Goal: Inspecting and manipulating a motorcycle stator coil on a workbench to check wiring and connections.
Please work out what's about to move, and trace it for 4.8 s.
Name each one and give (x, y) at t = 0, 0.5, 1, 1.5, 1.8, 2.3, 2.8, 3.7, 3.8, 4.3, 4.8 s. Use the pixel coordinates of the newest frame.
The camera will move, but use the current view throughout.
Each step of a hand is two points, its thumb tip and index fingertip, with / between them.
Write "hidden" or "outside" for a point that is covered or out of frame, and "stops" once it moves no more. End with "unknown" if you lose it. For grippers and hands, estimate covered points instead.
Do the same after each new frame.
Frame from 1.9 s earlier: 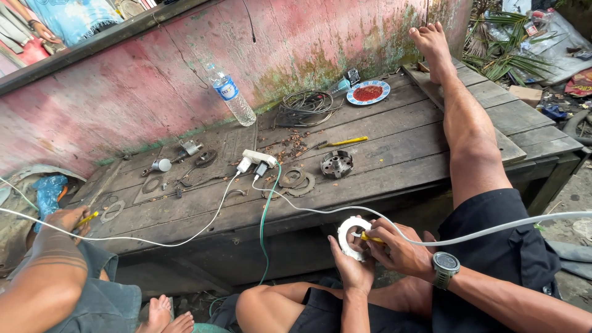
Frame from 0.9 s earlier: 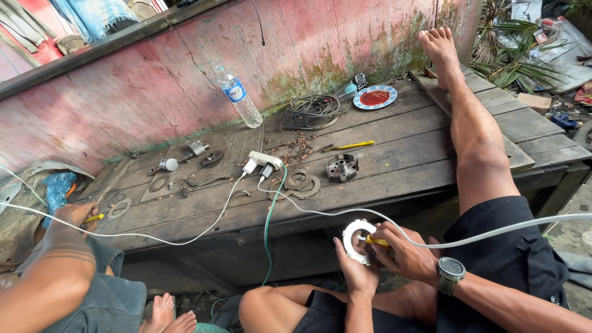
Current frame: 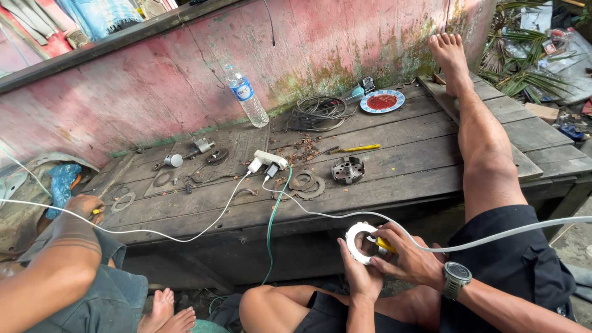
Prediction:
yellow utility knife: (384, 244) (387, 240) (385, 237) (385, 236) (387, 235) (392, 230) (394, 229) (383, 230) (381, 229) (386, 229) (383, 233)
left hand: (338, 239)/(367, 225) (339, 238)/(367, 224) (341, 237)/(367, 227) (340, 238)/(365, 229) (340, 237)/(365, 228) (343, 236)/(367, 227) (349, 231)/(372, 228) (355, 227)/(374, 231) (355, 229)/(374, 231) (355, 234)/(377, 231) (356, 235)/(380, 230)
right hand: (372, 261)/(373, 235) (381, 246)/(383, 233) (380, 244)/(381, 230) (379, 243)/(381, 230) (383, 239)/(379, 225) (386, 236)/(391, 225) (387, 235)/(387, 223) (381, 240)/(384, 236) (382, 237)/(386, 234) (382, 237)/(383, 232) (380, 241)/(379, 232)

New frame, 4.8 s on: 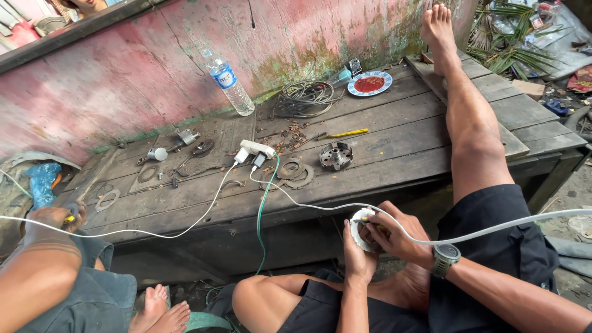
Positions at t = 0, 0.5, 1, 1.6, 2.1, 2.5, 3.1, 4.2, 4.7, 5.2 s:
right hand: (370, 227)/(368, 218) (370, 227)/(370, 219) (373, 221)/(374, 214) (370, 229)/(369, 222) (370, 228)/(369, 218) (371, 226)/(371, 216) (369, 226)/(376, 223) (373, 221)/(381, 222) (373, 222)/(381, 222) (368, 228)/(378, 228)

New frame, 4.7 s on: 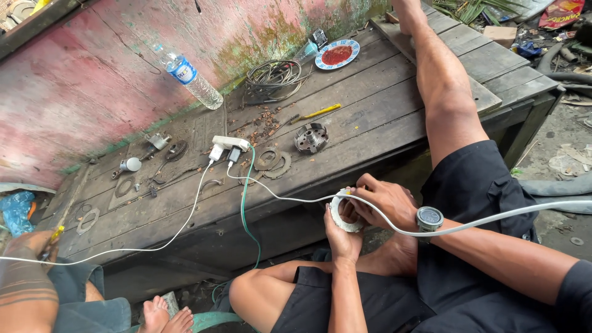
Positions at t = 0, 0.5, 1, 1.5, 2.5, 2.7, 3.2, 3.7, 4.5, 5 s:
yellow utility knife: (351, 191) (349, 201) (348, 203) (348, 203) (352, 190) (346, 205) (356, 197) (358, 192) (350, 198) (351, 192)
left hand: (326, 201)/(346, 194) (326, 202)/(343, 197) (325, 198)/(341, 204) (325, 201)/(344, 195) (326, 200)/(346, 198) (323, 203)/(342, 212) (325, 203)/(344, 200) stops

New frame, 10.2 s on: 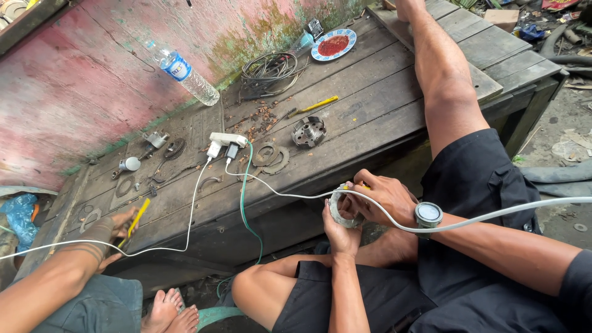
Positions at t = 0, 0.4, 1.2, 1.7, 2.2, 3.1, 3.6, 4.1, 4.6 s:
yellow utility knife: (356, 187) (356, 187) (356, 187) (349, 195) (351, 198) (350, 194) (352, 197) stops
right hand: (352, 198)/(359, 197) (351, 198)/(361, 199) (352, 199)/(361, 199) (348, 205)/(358, 206) (347, 208)/(356, 209) (348, 205)/(356, 205) (349, 207)/(357, 208) (350, 205)/(356, 206) (348, 208)/(355, 211)

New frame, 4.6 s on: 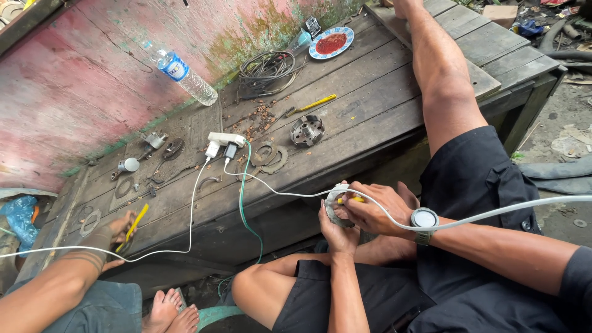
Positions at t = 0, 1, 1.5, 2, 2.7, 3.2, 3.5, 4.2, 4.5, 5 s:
left hand: (321, 198)/(337, 192) (317, 201)/(339, 188) (318, 202)/(338, 190) (321, 202)/(340, 185) (320, 196)/(339, 193) (315, 194)/(337, 190) (312, 197)/(339, 189) (308, 198)/(340, 187) (324, 205)/(337, 210) (322, 205)/(344, 182)
right hand: (346, 208)/(354, 211) (347, 209)/(342, 208) (348, 212)/(342, 210) (345, 216)/(348, 217) (345, 217)/(347, 219) (345, 214)/(350, 215) (344, 214)/(347, 216) (343, 213)/(349, 214) (346, 207)/(353, 208) (343, 211)/(340, 212)

